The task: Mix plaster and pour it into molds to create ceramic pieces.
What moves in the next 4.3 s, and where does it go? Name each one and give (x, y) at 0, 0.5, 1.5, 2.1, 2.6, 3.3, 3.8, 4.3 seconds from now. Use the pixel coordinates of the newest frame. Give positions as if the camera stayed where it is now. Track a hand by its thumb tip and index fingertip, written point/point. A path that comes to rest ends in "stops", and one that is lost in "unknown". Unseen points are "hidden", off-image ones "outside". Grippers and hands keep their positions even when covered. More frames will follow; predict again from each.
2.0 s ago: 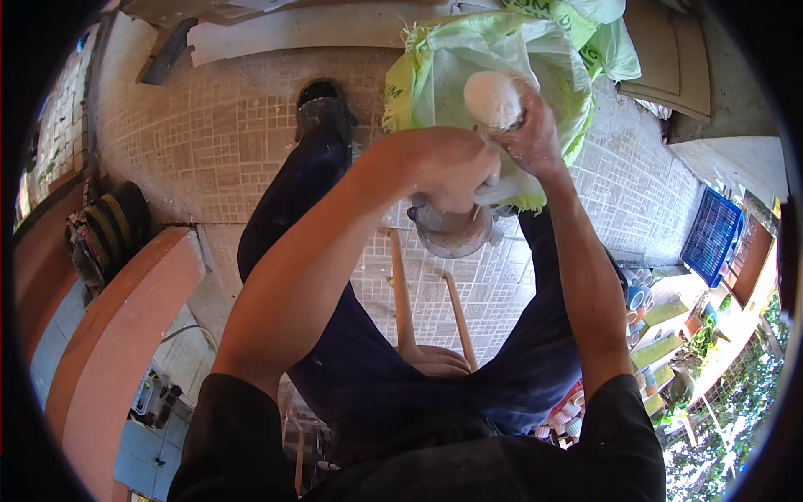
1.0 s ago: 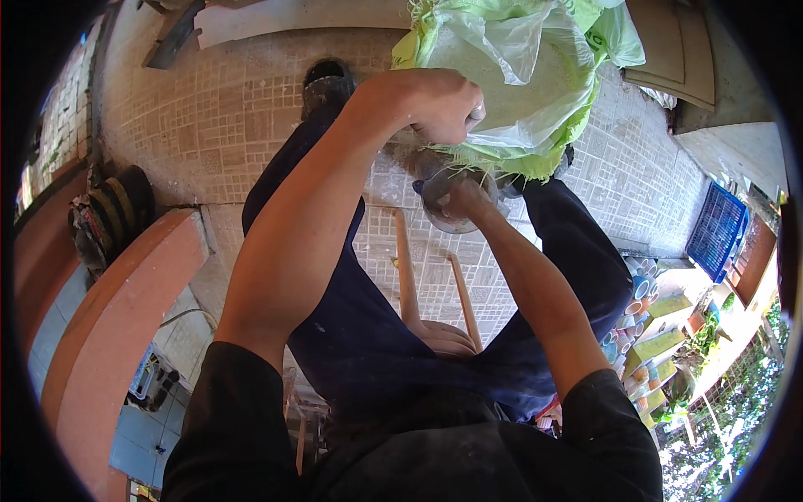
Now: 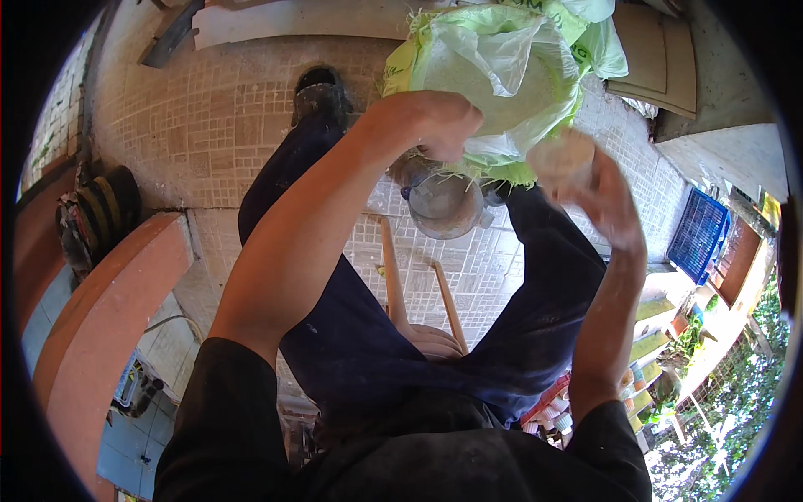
small plastic scoop cup: (561, 162) (519, 126) (454, 82) (548, 207) (440, 201) (442, 207) (538, 102) hidden
green plaster sack: (487, 88) (481, 83) (481, 81) (493, 88) (484, 92) (476, 89) (482, 84) (469, 79)
left hand: (441, 144)/(448, 141) (458, 160)/(459, 157) (452, 160)/(454, 157) (445, 139)/(461, 142) (456, 146)/(459, 146) (458, 143)/(464, 143) (458, 156)/(465, 156) (461, 160)/(466, 157)
right hand: (548, 190)/(554, 137) (485, 85)/(487, 63) (454, 107)/(452, 65) (527, 246)/(545, 174) (434, 217)/(450, 186) (441, 218)/(456, 215) (536, 107)/(541, 95) (502, 103)/(500, 77)

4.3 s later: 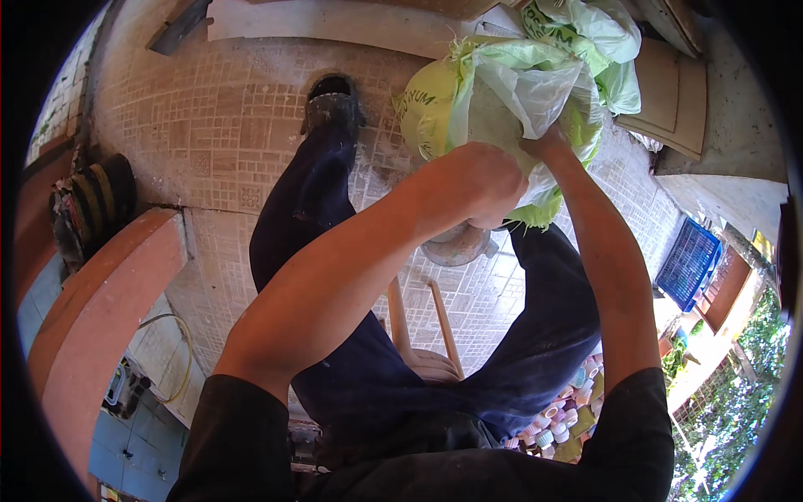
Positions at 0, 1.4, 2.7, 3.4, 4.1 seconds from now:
small plastic scoop cup: hidden (512, 129) (439, 228) (510, 272) hidden
green plaster sack: (499, 118) (521, 123) (511, 128) (509, 128) (502, 121)
right hand: (517, 132)/(517, 105) (495, 153)/(521, 105) (428, 237)/(441, 218) (503, 288)/(503, 237) (533, 150)/(528, 133)

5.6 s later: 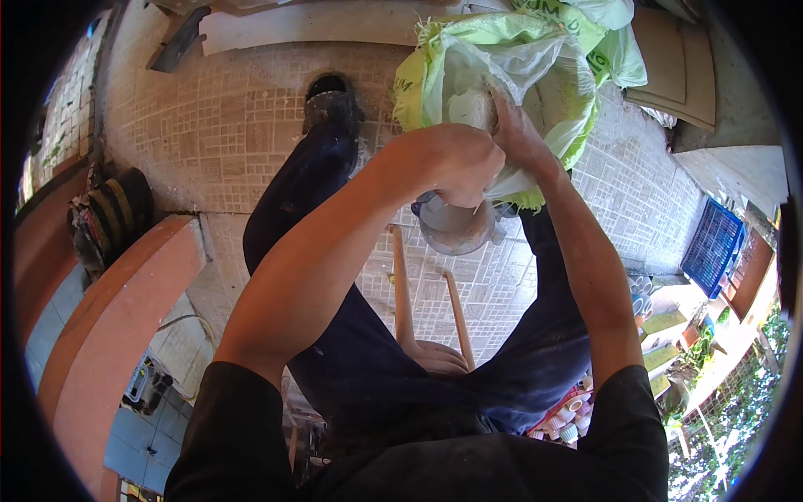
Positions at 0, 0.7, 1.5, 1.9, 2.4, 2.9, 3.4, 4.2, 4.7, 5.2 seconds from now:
small plastic scoop cup: (472, 110) (556, 141) (447, 217) (450, 223) (450, 226) (458, 226) (483, 246) (509, 198) (493, 212) (451, 202)
green plaster sack: (497, 100) (495, 103) (492, 104) (496, 105) (492, 105) (498, 105) (502, 111) (494, 117) stops
left hand: (457, 186)/(459, 183) (456, 180)/(459, 175) (462, 175)/(462, 172) (462, 171)/(474, 172) (462, 173)/(462, 171) (460, 170)/(468, 169) (466, 181)/(477, 174) (317, 354)/(316, 348) (303, 346)/(308, 338) (323, 359)/(321, 353)
right hand: (481, 123)/(490, 88) (526, 171)/(567, 120) (438, 234)/(457, 205) (441, 221)/(447, 213) (441, 208)/(439, 209) (449, 206)/(446, 211) (490, 250)/(477, 231) (512, 213)/(528, 168) (475, 232)/(518, 183) (445, 213)/(462, 185)

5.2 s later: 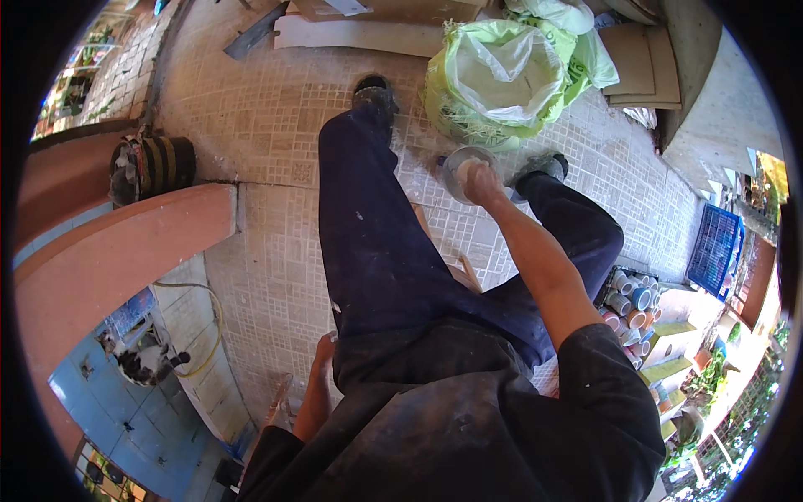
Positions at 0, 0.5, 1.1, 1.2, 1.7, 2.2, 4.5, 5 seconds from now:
small plastic scoop cup: (469, 173) (490, 173) (511, 89) (508, 85) hidden hidden hidden hidden
paint-stained plastic pitcher: (467, 174) (467, 174) (467, 174) (467, 174) (467, 174) (467, 174) (462, 474) (399, 450)
left hand: (340, 335)/(339, 331) (344, 308)/(348, 303) (337, 319)/(339, 313) (335, 319)/(337, 312) (335, 314)/(340, 306) (333, 310)/(338, 304) (695, 298)/(689, 297) (559, 492)/(558, 487)
right hand: (465, 182)/(478, 159) (487, 183)/(495, 159) (509, 110)/(517, 72) (508, 101)/(515, 64) (517, 88)/(499, 66) (530, 113)/(539, 124) (470, 495)/(461, 485) (402, 467)/(408, 462)

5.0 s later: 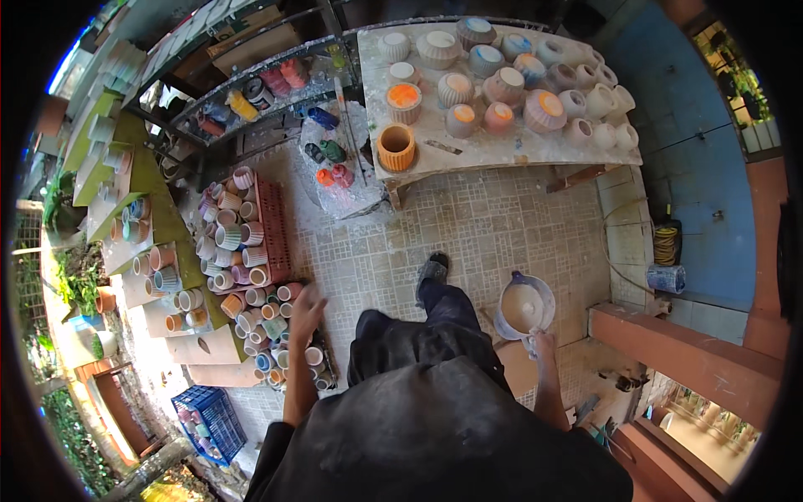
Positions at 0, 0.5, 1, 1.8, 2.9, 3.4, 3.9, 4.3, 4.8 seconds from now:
paint-stained plastic pitcher: (524, 307) (546, 297) (560, 274) (580, 239) (566, 202) (429, 153) (383, 128) (379, 137) (368, 153)
orange ribbed open mold: (395, 147) (392, 152) (399, 149) (436, 141) (445, 138) stops
left hand: (326, 299)/(317, 286) (404, 184)/(380, 146) (407, 182)/(391, 147) (448, 172)/(417, 143) (401, 177)/(404, 184) (352, 143)/(368, 144) (357, 148)/(354, 122) (354, 170)/(349, 144) (338, 178)/(333, 163)
right hand: (533, 325)/(531, 335) (556, 321)/(554, 330) (577, 301)/(570, 307) (598, 257)/(597, 266) (602, 213)/(618, 231) (495, 178)/(499, 191) (403, 160)/(409, 182) (406, 160)/(419, 181) (478, 159)/(479, 153)

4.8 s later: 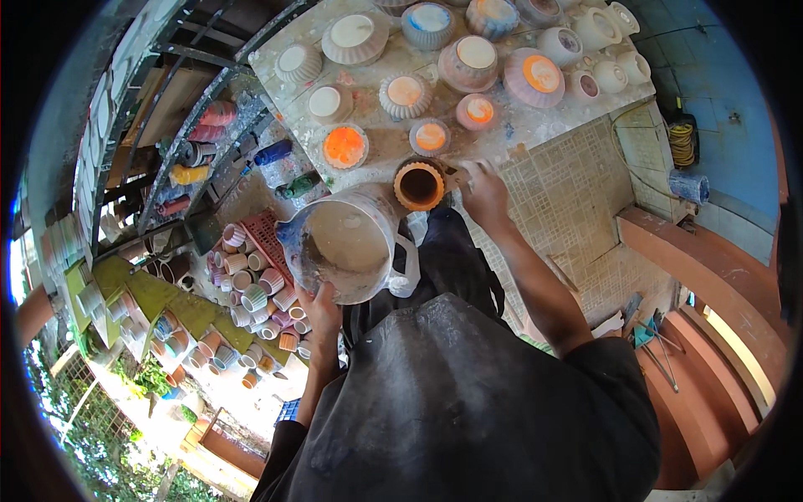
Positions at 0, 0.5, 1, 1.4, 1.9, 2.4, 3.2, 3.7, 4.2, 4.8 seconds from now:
flat metal scraper blade: (452, 171) (449, 167) (448, 161) (486, 158) (519, 129) (509, 129) stops
right hand: (466, 176)/(465, 165) (457, 171)/(461, 166) (474, 160)/(475, 158) (519, 155)/(516, 152) (548, 127)/(552, 123) (440, 201)/(442, 157) (437, 152)/(427, 117) (445, 132)/(439, 102) (451, 138)/(438, 108) (448, 140)/(437, 108)

